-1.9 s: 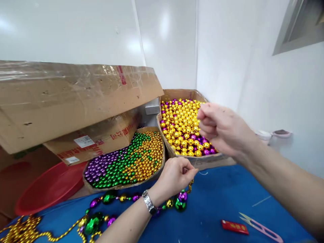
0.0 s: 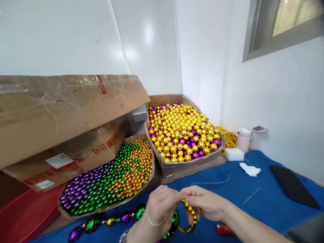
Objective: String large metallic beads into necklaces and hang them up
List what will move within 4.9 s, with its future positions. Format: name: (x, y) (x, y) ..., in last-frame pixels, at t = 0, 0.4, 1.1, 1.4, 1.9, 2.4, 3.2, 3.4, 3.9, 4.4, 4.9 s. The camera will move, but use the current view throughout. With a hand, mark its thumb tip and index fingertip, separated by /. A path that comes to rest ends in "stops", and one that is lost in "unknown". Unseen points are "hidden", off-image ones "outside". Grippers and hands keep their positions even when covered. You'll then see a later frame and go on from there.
green, purple and gold bead necklace: (139, 216) (136, 220) (136, 219) (135, 221) (124, 225) (124, 224) (131, 222) (131, 222) (129, 241) (112, 211) (134, 220)
left hand: (177, 203)/(190, 198) (178, 195)/(178, 192) (176, 202)/(183, 197) (171, 204)/(176, 199) (158, 199)/(158, 206) (162, 199)/(163, 214) (163, 198)/(164, 209) (165, 199)/(166, 211) (164, 175)/(165, 183) (128, 119)/(125, 128) (151, 163)/(149, 173)
right hand: (180, 195)/(176, 209) (185, 212)/(184, 217) (176, 211)/(176, 213) (180, 203)/(182, 211) (180, 215)/(185, 224) (180, 201)/(184, 210) (195, 193)/(194, 204) (196, 184)/(194, 193) (178, 186)/(183, 191) unknown

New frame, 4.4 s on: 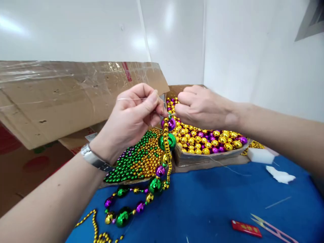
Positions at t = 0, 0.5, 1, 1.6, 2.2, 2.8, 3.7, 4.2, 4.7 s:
green, purple and gold bead necklace: (152, 181) (161, 194) (164, 199) (161, 190) (154, 191) (155, 191) (157, 190) (158, 201) (153, 204)
left hand: (163, 100)/(161, 109) (178, 147)/(175, 156) (193, 170)/(193, 177) (191, 166)/(191, 174) (183, 164)/(183, 171) (195, 171)/(191, 178) (186, 167)/(186, 172) (191, 192)/(194, 200) (178, 186)/(178, 193)

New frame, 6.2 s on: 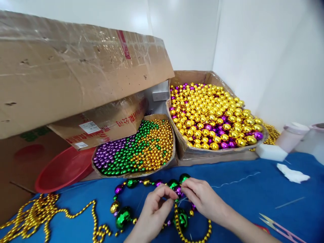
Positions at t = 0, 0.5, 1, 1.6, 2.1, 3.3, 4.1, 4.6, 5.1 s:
green, purple and gold bead necklace: (149, 205) (150, 205) (153, 203) (154, 204) (154, 202) (154, 200) (154, 203) (158, 201) (174, 198)
left hand: (173, 198)/(177, 201) (184, 197)/(183, 204) (163, 189)/(166, 197) (172, 188)/(177, 194) (177, 189)/(178, 197) (175, 191)/(177, 194) (171, 193)/(170, 205) (193, 197)/(197, 195) (211, 206)/(214, 199)
right hand: (183, 189)/(185, 197) (182, 191)/(182, 198) (205, 178)/(201, 187) (202, 187)/(200, 195) (182, 180)/(174, 174) (184, 198)/(183, 202) (198, 193)/(202, 203) (197, 195)/(195, 204) (222, 165)/(216, 173)

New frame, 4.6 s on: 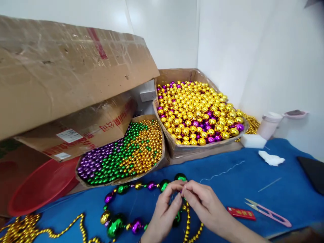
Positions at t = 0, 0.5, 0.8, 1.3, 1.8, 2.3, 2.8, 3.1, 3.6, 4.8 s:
green, purple and gold bead necklace: (146, 206) (162, 200) (173, 187) (161, 198) (154, 201) (152, 202) (152, 201) (153, 198) (150, 201) (146, 202)
pink thread snips: (269, 213) (269, 213) (269, 213) (266, 209) (212, 197) (203, 198) (214, 186) (238, 189) (242, 190) hidden
red lighter: (241, 213) (241, 213) (241, 213) (241, 213) (241, 213) (241, 213) (241, 213) (241, 213) (228, 197) (203, 183)
left hand: (181, 196)/(186, 193) (199, 202)/(202, 195) (199, 198)/(206, 191) (197, 195)/(200, 186) (194, 202)/(197, 188) (193, 204)/(196, 188) (191, 205)/(194, 187) (187, 201)/(191, 184) (192, 199)/(192, 180) (196, 201)/(196, 179)
right hand: (184, 194)/(183, 202) (206, 161)/(202, 170) (217, 161)/(209, 164) (275, 215)/(263, 207) (212, 196)/(207, 200) (201, 198)/(197, 203) (213, 187)/(208, 188) (238, 193)/(231, 186) (229, 203)/(221, 198) (197, 188)/(203, 187)

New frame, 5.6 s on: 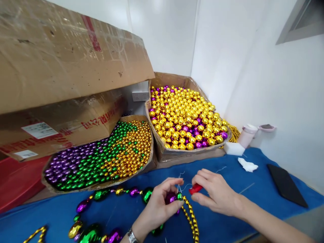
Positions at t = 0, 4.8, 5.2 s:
red lighter: (196, 189) (212, 206) (212, 206)
long white thread: (219, 170) (190, 173) (181, 181)
left hand: (183, 204)/(184, 183) (169, 182)/(171, 186) (162, 202)/(158, 212)

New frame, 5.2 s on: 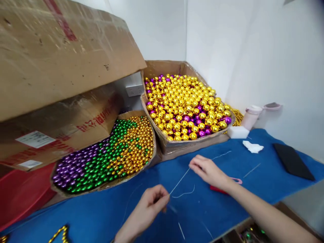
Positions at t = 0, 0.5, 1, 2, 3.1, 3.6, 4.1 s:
long white thread: (186, 172) (174, 187) (183, 178) (178, 175) (171, 181) (183, 179) (184, 176)
left hand: (170, 194)/(167, 204) (133, 210)/(132, 220) (150, 190)/(149, 188) (115, 200)/(114, 200) (122, 207)/(125, 197) (150, 202)/(152, 207) (155, 201)/(156, 208)
right hand: (191, 167)/(191, 170) (199, 168)/(197, 165) (214, 214)/(214, 215) (146, 206)/(147, 204) (142, 206)/(137, 209) (170, 211)/(163, 210) (160, 212)/(151, 208)

